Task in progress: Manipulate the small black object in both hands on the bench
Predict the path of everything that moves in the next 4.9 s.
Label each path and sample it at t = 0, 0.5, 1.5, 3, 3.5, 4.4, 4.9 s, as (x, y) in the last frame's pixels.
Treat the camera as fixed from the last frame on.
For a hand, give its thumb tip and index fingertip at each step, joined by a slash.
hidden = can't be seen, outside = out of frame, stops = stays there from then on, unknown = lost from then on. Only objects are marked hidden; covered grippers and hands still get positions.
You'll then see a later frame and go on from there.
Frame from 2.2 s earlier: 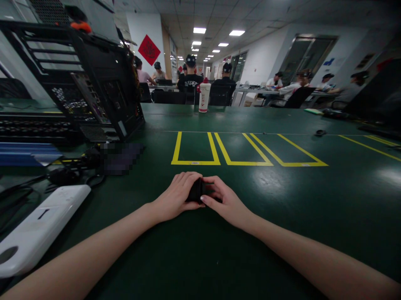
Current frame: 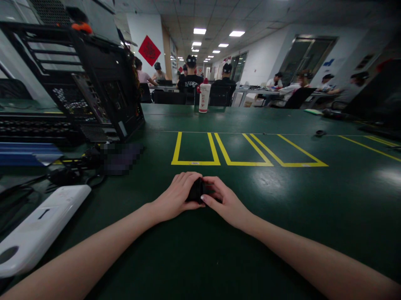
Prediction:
right hand: (203, 198)/(200, 181) (204, 198)/(202, 181) (205, 199)/(203, 190) (201, 197)/(200, 188) (203, 194)/(201, 183) (204, 194)/(202, 189) (202, 199)/(201, 187)

